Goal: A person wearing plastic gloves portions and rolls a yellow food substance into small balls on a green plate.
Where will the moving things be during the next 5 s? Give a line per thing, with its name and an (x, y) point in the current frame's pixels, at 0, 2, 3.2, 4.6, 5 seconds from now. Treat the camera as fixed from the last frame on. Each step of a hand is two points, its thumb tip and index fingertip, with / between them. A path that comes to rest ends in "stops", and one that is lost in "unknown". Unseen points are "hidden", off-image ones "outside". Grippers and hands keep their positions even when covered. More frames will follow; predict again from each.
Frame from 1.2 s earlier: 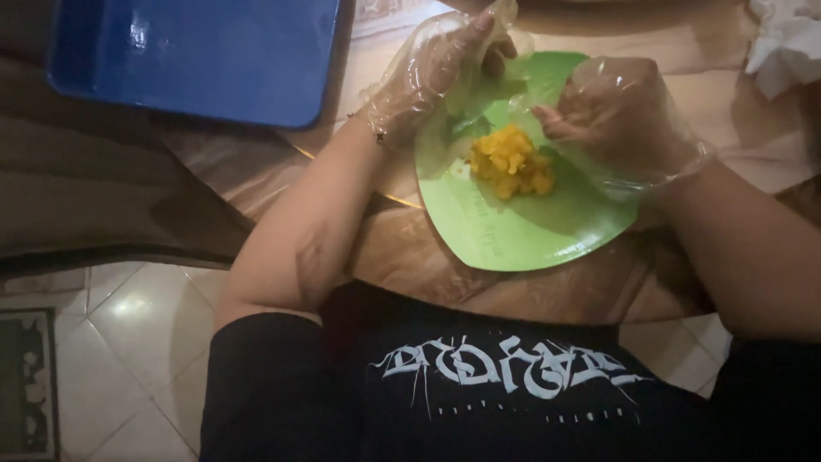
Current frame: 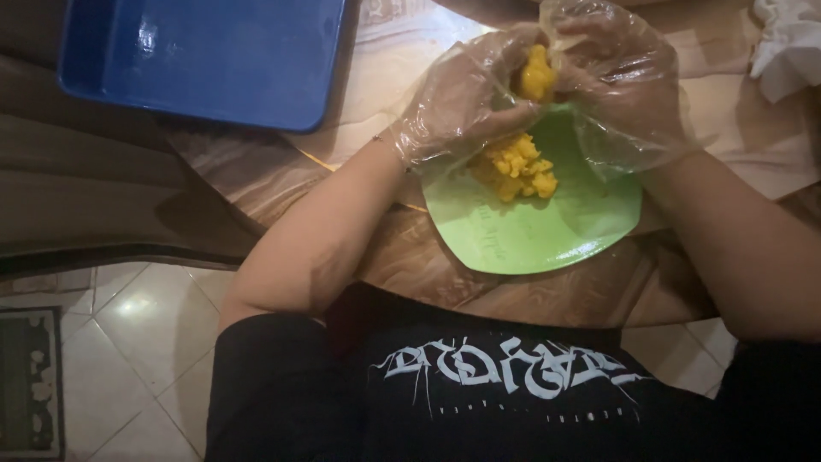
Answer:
small lump of yellow dough: (535, 74) hidden (447, 41) (458, 65) (467, 54)
left hand: (546, 101)/(554, 48) (482, 12)/(485, 61) outside (474, 10)/(494, 41) (474, 7)/(476, 22)
right hand: (546, 76)/(561, 30) (603, 80)/(579, 78) (597, 55)/(579, 48) (586, 63)/(566, 59) (582, 70)/(571, 64)

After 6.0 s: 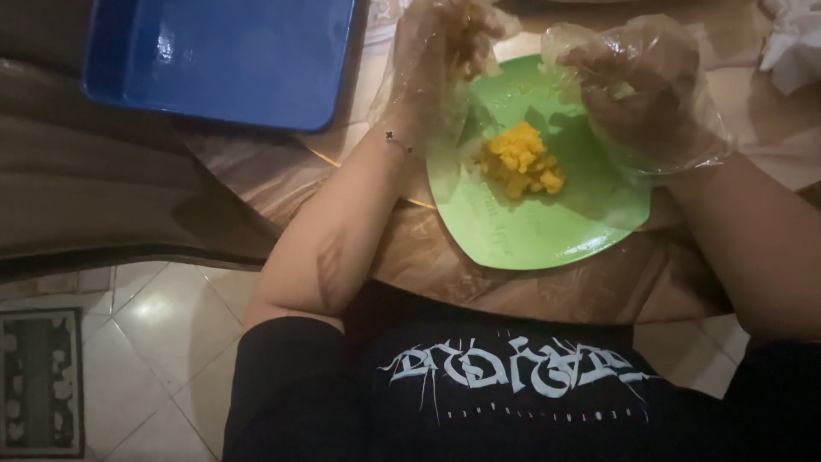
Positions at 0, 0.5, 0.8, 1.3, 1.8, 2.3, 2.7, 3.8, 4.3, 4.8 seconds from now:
small lump of yellow dough: (464, 46) (475, 33) (472, 24) (475, 30) (474, 41) (468, 51) (475, 46) (487, 28) (481, 40) (480, 39)
left hand: outside/(491, 13) outside/(494, 16) outside/(485, 21) outside/(486, 4) outside/(481, 15) outside/(489, 17) (478, 4)/(476, 19) (464, 5)/(506, 9) (486, 11)/(500, 17) (484, 20)/(488, 16)
right hand: (598, 53)/(573, 58) (588, 65)/(581, 55) (583, 66)/(572, 57) (591, 59)/(571, 60) (583, 58)/(573, 62) (580, 67)/(569, 67) (582, 64)/(562, 69) (578, 66)/(560, 71) (577, 72)/(559, 76) (573, 71)/(556, 73)

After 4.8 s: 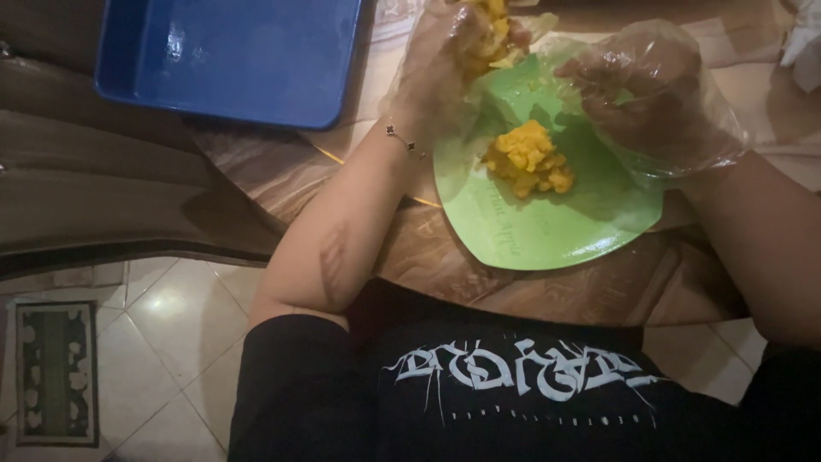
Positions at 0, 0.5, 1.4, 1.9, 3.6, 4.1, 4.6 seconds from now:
small lump of yellow dough: (488, 35) (480, 37) (484, 14) (459, 37) hidden hidden hidden
left hand: (491, 15)/(496, 11) (471, 5)/(500, 10) outside outside (598, 153)/(589, 170) (515, 117)/(558, 138) (593, 178)/(615, 100)
right hand: (583, 66)/(566, 68) (582, 67)/(565, 70) (580, 73)/(566, 69) (585, 69)/(568, 66) (591, 62)/(579, 65) (599, 49)/(579, 51) (619, 35)/(604, 33)

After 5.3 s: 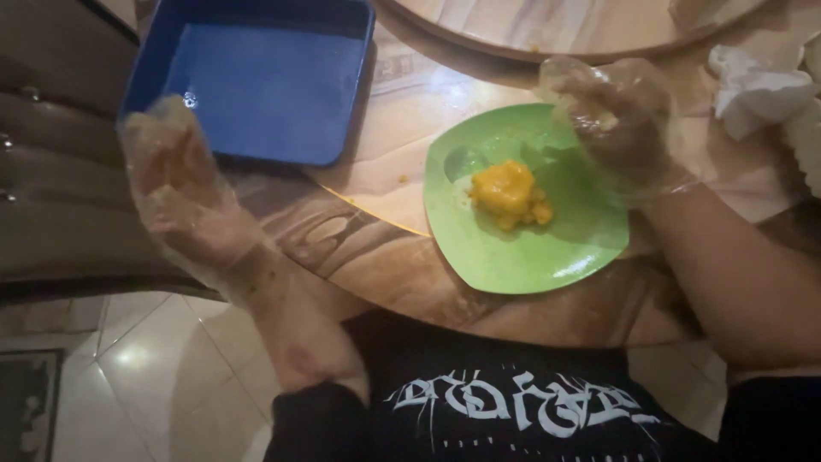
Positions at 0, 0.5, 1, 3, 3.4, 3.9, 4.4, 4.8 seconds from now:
left hand: (157, 199)/(177, 170) (229, 260)/(223, 236) (279, 381)/(286, 363) (286, 331)/(274, 334) (279, 357)/(266, 348) (163, 349)/(140, 353) (346, 276)/(342, 271) (463, 290)/(461, 273)
right hand: (565, 93)/(560, 82) (600, 113)/(605, 91) (692, 152)/(631, 94) (566, 89)/(563, 79) (570, 97)/(574, 81) (528, 181)/(525, 111) (504, 225)/(466, 178) (498, 217)/(469, 180)

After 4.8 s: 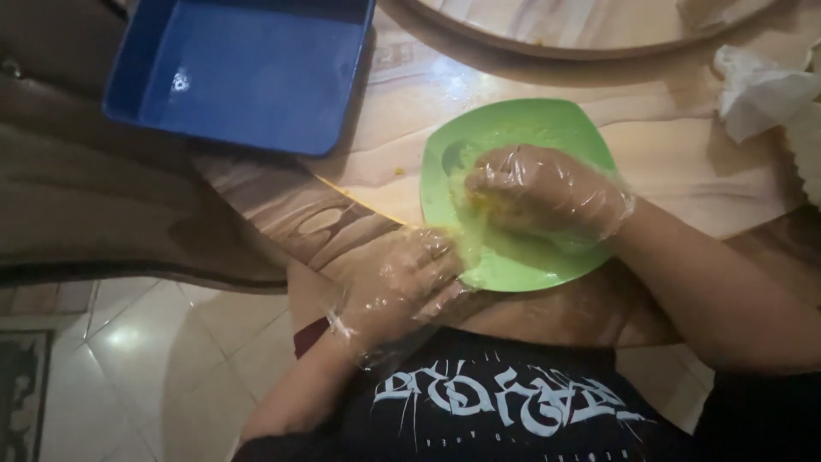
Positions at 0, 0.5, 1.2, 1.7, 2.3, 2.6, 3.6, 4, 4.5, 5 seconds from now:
mound of yellow dough: (494, 193) (501, 171) (505, 182) (501, 187) (501, 182) (508, 183) (495, 180) (500, 153) (499, 184) (499, 209)
left hand: (454, 292)/(453, 274) (453, 271)/(456, 252) (452, 272)/(459, 253) (451, 270)/(458, 252) (452, 271)/(461, 253) (445, 266)/(455, 244) (454, 273)/(458, 254) (447, 269)/(455, 248) (449, 276)/(455, 253) (461, 283)/(455, 260)
right hand: (492, 218)/(464, 179) (507, 189)/(483, 142) (512, 220)/(473, 152) (492, 182)/(479, 177) (483, 177)/(475, 169) (492, 144)/(483, 94) (481, 166)/(490, 173) (490, 154)/(467, 127) (480, 168)/(500, 179) (509, 230)/(491, 193)

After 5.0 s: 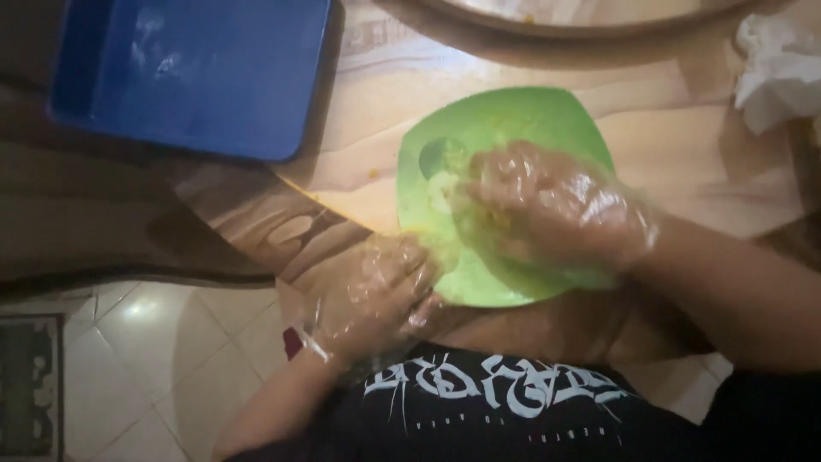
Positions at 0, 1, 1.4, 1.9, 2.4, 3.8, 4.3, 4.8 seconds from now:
mound of yellow dough: (488, 208) (488, 200) (517, 189) (508, 196) (501, 202) (497, 202) (502, 204) (502, 209)
left hand: (438, 304)/(433, 276) (439, 287)/(434, 262) (436, 289)/(433, 260) (435, 288)/(432, 260) (438, 291)/(433, 263) (430, 293)/(439, 267) (428, 292)/(429, 264) (428, 286)/(427, 259)
right hand: (497, 233)/(477, 193) (482, 227)/(462, 192) (480, 194)/(494, 176) (473, 201)/(493, 207) (474, 198)/(499, 191) (491, 185)/(457, 176) (483, 211)/(450, 172) (482, 219)/(483, 135)

